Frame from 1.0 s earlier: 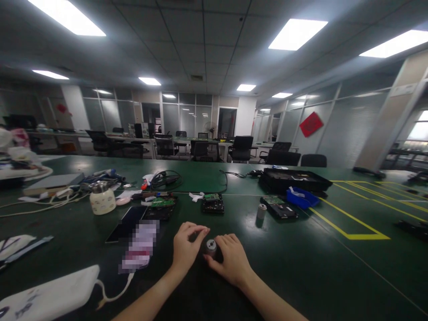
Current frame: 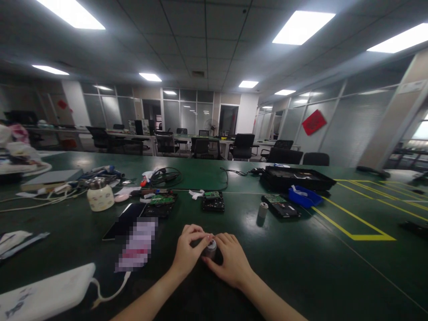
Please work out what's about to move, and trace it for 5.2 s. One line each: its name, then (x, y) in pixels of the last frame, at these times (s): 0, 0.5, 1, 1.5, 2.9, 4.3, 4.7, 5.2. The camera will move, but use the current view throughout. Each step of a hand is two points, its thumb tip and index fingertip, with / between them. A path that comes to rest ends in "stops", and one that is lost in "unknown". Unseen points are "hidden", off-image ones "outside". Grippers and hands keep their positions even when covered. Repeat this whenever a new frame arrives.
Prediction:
left hand: (212, 236)/(214, 237) (210, 234)/(212, 238) (211, 235)/(214, 238) (204, 228)/(208, 229) (203, 228)/(205, 230) (209, 238)/(209, 238) (203, 223)/(204, 221) (201, 224)/(202, 222)
right hand: (206, 258)/(208, 243) (207, 254)/(208, 242) (207, 254)/(208, 241) (216, 243)/(213, 235) (213, 240)/(211, 237) (207, 253)/(208, 244) (207, 251)/(211, 244) (204, 252)/(208, 240)

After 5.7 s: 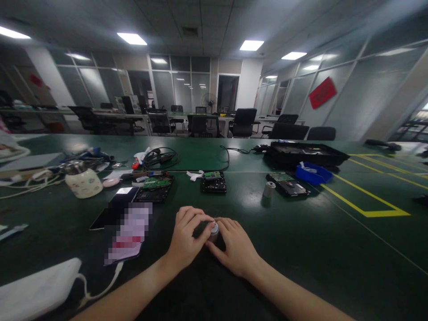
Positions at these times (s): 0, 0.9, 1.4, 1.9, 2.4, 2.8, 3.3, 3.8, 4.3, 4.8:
left hand: (211, 223)/(212, 221) (212, 223)/(213, 224) (195, 211)/(200, 210) (195, 211)/(201, 211) (196, 212)/(203, 212) (199, 213)/(205, 214) (202, 215)/(207, 216) (212, 224)/(211, 221) (199, 209)/(199, 208) (203, 212)/(205, 209)
right hand: (208, 241)/(210, 226) (209, 241)/(210, 225) (214, 238)/(205, 228) (222, 223)/(220, 211) (224, 214)/(223, 213) (214, 229)/(209, 225) (215, 225)/(209, 225) (211, 243)/(209, 220) (208, 239)/(212, 229) (209, 239)/(211, 228)

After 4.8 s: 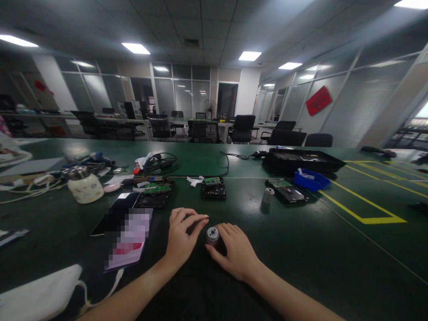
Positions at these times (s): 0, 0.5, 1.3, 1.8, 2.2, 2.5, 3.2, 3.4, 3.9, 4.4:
left hand: (204, 219)/(206, 215) (212, 231)/(214, 228) (199, 218)/(203, 216) (198, 217)/(202, 216) (199, 218)/(203, 217) (200, 218)/(203, 218) (214, 230)/(216, 229) stops
right hand: (209, 245)/(212, 234) (210, 246)/(212, 237) (221, 232)/(213, 219) (219, 226)/(221, 215) (220, 243)/(207, 232) (219, 242)/(207, 233) (227, 216)/(221, 225) stops

